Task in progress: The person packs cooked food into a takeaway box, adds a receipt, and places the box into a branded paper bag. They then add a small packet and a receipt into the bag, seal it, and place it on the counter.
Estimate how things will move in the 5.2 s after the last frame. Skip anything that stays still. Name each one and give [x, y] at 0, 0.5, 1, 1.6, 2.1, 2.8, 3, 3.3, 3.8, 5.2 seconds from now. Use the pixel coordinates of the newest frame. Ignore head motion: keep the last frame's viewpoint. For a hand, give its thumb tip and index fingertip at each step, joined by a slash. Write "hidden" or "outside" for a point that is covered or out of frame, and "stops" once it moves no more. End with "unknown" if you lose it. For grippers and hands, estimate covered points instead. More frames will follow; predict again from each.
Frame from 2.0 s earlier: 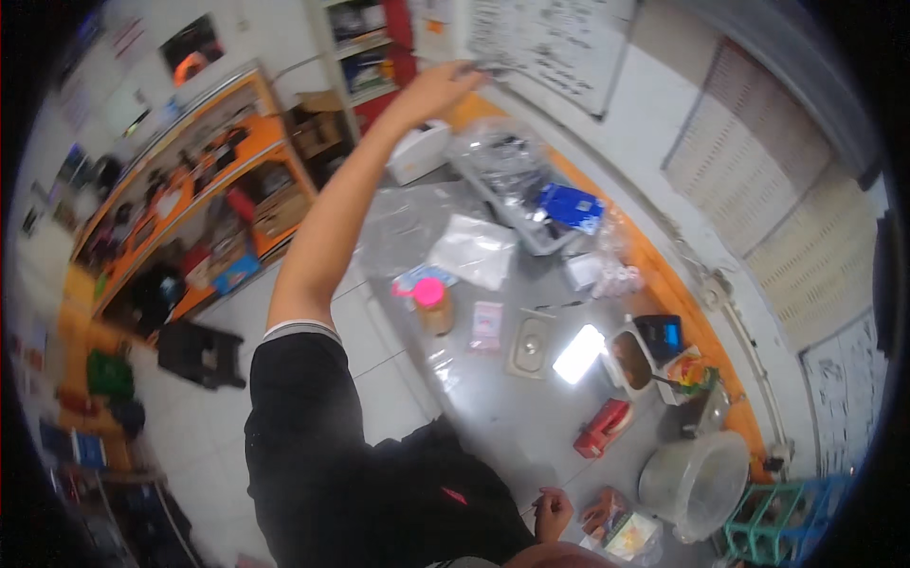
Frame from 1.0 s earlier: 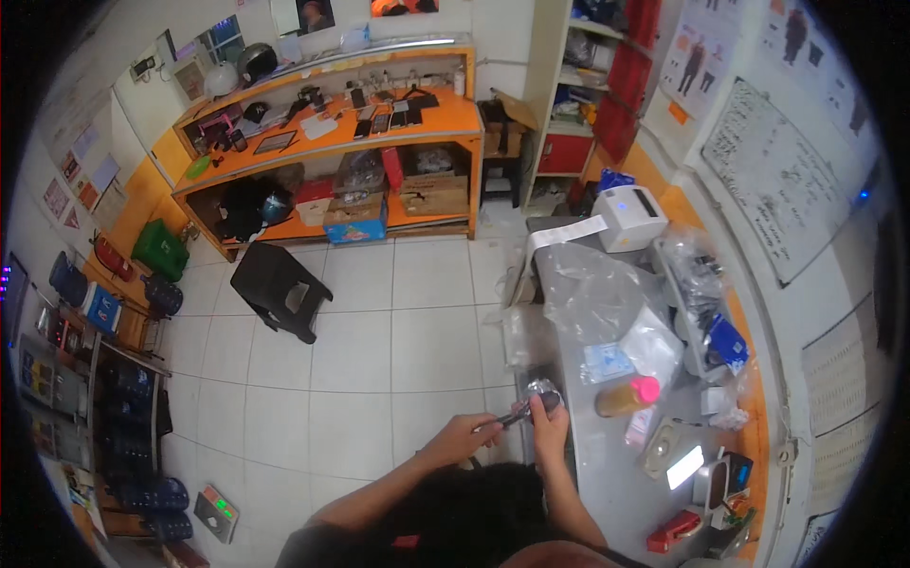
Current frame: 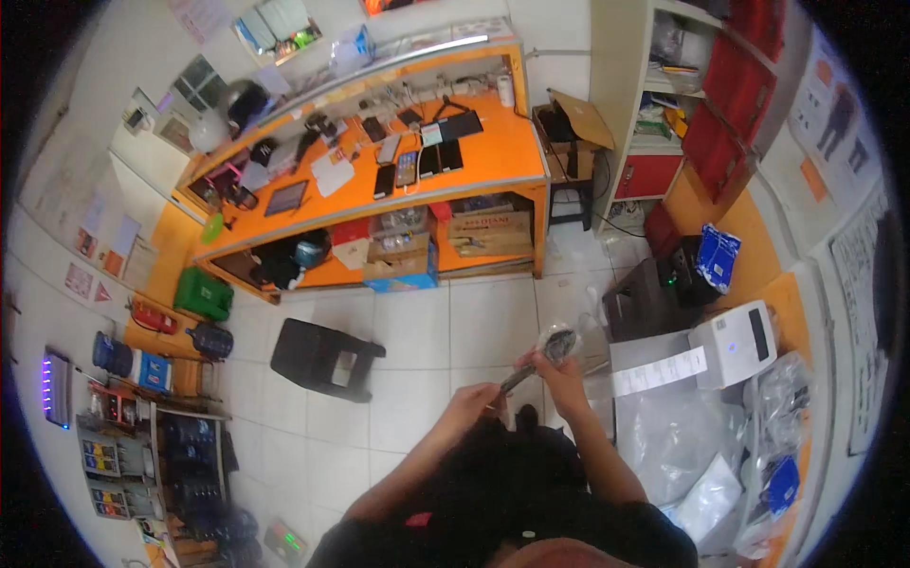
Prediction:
bunch of wrapped black plastic cutlery: [540, 361] [532, 258] [547, 231] [485, 141] [474, 138] [473, 138] [475, 138] [473, 140] [486, 144] outside
left hand: [497, 387]/[506, 398] [508, 282]/[517, 298] [381, 214]/[386, 214] [340, 203]/[345, 204] [343, 203]/[348, 205] [343, 201]/[347, 207] [344, 199]/[348, 204] [344, 202]/[348, 205] [347, 201]/[350, 204] outside
right hand: [537, 354]/[530, 357] [519, 251]/[513, 261] [532, 240]/[538, 244] [477, 141]/[488, 130] [466, 144]/[476, 131] [468, 143]/[474, 128] [467, 140]/[476, 130] [469, 145]/[471, 132] [486, 144]/[489, 142] outside

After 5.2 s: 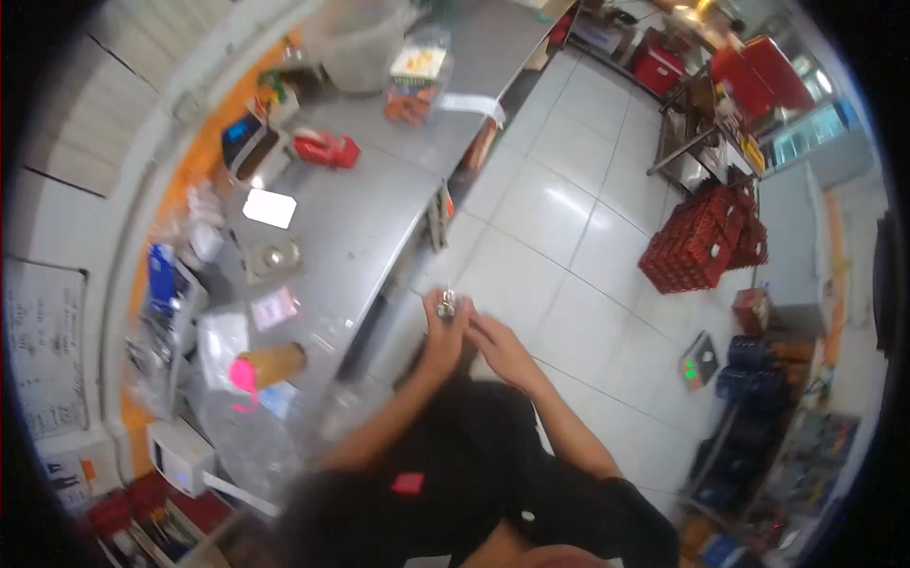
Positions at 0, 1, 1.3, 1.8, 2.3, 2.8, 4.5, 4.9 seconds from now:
bunch of wrapped black plastic cutlery: [446, 304] [503, 66] [487, 74] [464, 28] [440, 51] [410, 68] hidden hidden
single wrapped black plastic spoon: hidden hidden hidden hidden hidden hidden [88, 388] [107, 311]
clear plastic bag with takeaway boxes: [417, 81] [417, 81] [417, 81] [417, 81] [425, 59] [415, 87] [425, 79] [425, 79]
long white paper receipt: [472, 105] [492, 110] [495, 107] [501, 109] [477, 107] stops
left hand: [462, 306]/[451, 294] [527, 126]/[522, 132] [530, 117]/[520, 123] [532, 113]/[522, 122] [420, 79]/[385, 81] [347, 117]/[325, 116] [101, 410]/[106, 415] [126, 339]/[132, 332]
right hand: [470, 333]/[465, 313] [502, 60]/[500, 66] [485, 69]/[483, 74] [468, 24]/[462, 24] [437, 61]/[419, 54] [417, 68]/[396, 62] outside [334, 88]/[328, 87]

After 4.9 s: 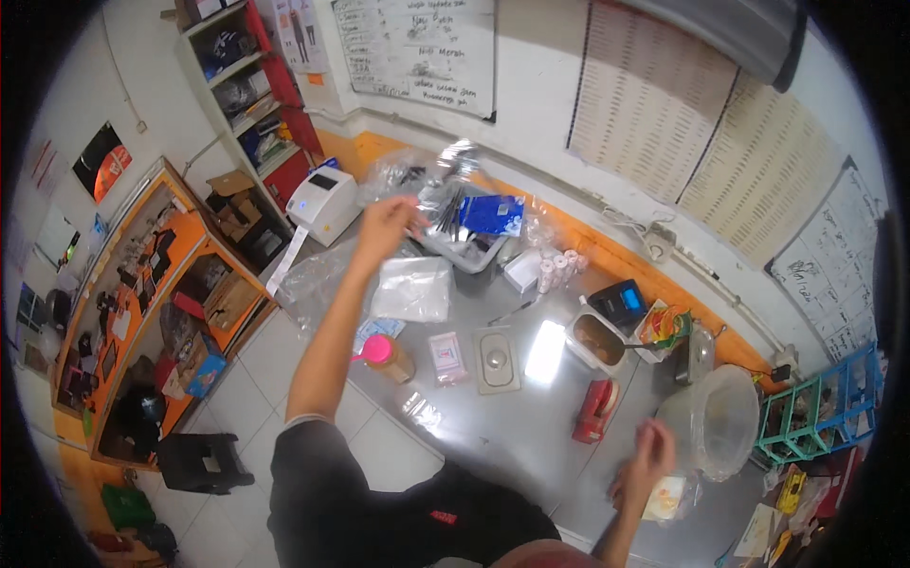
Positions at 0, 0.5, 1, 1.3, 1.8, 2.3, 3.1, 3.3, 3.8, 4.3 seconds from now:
single wrapped black plastic spoon: [442, 176] [433, 311] [320, 298] [494, 337] [717, 516] [646, 449] hidden hidden hidden hidden
clear plastic bag with takeaway boxes: [658, 496] [658, 496] [658, 496] [658, 496] [658, 496] [638, 478] [657, 490] [654, 484] [647, 477] [636, 474]
left hand: [414, 204]/[423, 209] [387, 326]/[398, 327] [297, 338]/[312, 340] [456, 376]/[465, 367] [604, 507]/[613, 476] [652, 455]/[655, 437] [667, 478]/[682, 465] [671, 495]/[689, 474] [661, 479]/[661, 469] [650, 458]/[647, 448]
right hand: [646, 432]/[649, 424] [470, 312]/[472, 297] [417, 185]/[428, 175] [500, 352]/[491, 349] [719, 518]/[725, 505] [653, 460]/[654, 448] [675, 497]/[684, 488] [666, 471]/[671, 459] [657, 495]/[661, 488] [643, 510]/[666, 498]

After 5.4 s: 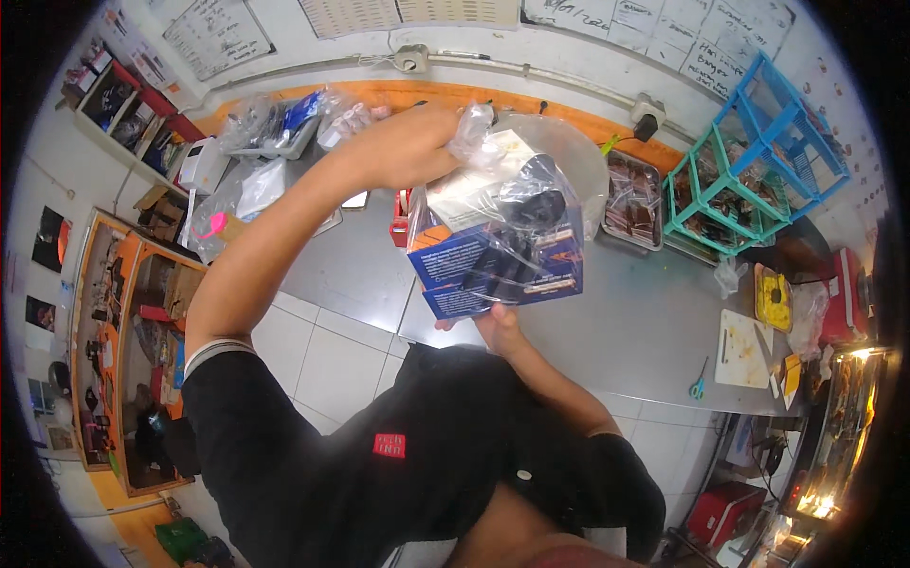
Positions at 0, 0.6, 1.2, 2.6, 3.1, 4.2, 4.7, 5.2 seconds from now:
clear plastic bag with takeaway boxes: [496, 227] [363, 273] [317, 268] [324, 262] [325, 259] [315, 247] stops
long white paper receipt: hidden [493, 325] [395, 284] hidden hidden [327, 254] stops
left hand: [461, 159]/[450, 152] [341, 270]/[343, 251] [301, 268]/[298, 259] [315, 274]/[322, 261] [315, 271]/[324, 256] [297, 247]/[303, 237] [303, 249]/[307, 241] [301, 256]/[307, 240]
right hand: [499, 309]/[458, 276] [501, 346]/[513, 357] [397, 264]/[402, 272] [360, 143]/[367, 139] [359, 142]/[363, 141] [306, 256]/[309, 253] [318, 251]/[319, 246] [323, 245]/[323, 240]

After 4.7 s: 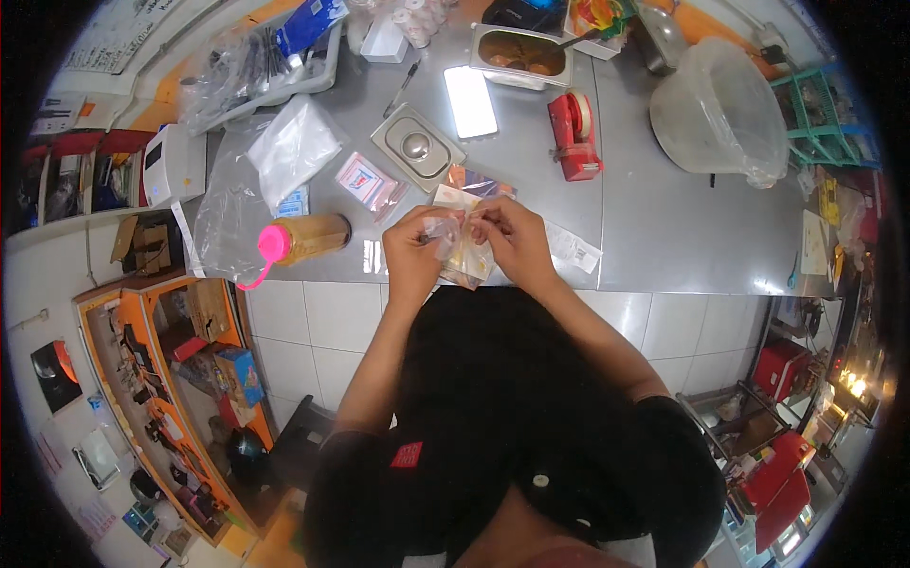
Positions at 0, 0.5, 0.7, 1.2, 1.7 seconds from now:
long white paper receipt: [572, 247] [572, 247] [572, 247] [572, 247] [591, 234]
left hand: [454, 229]/[456, 216] [452, 241]/[456, 215] [453, 239]/[455, 213] [436, 235]/[432, 211] [573, 315]/[566, 311]
right hand: [477, 224]/[477, 216] [488, 214]/[482, 206] [482, 215]/[476, 205] [541, 159]/[545, 151] [610, 256]/[601, 258]

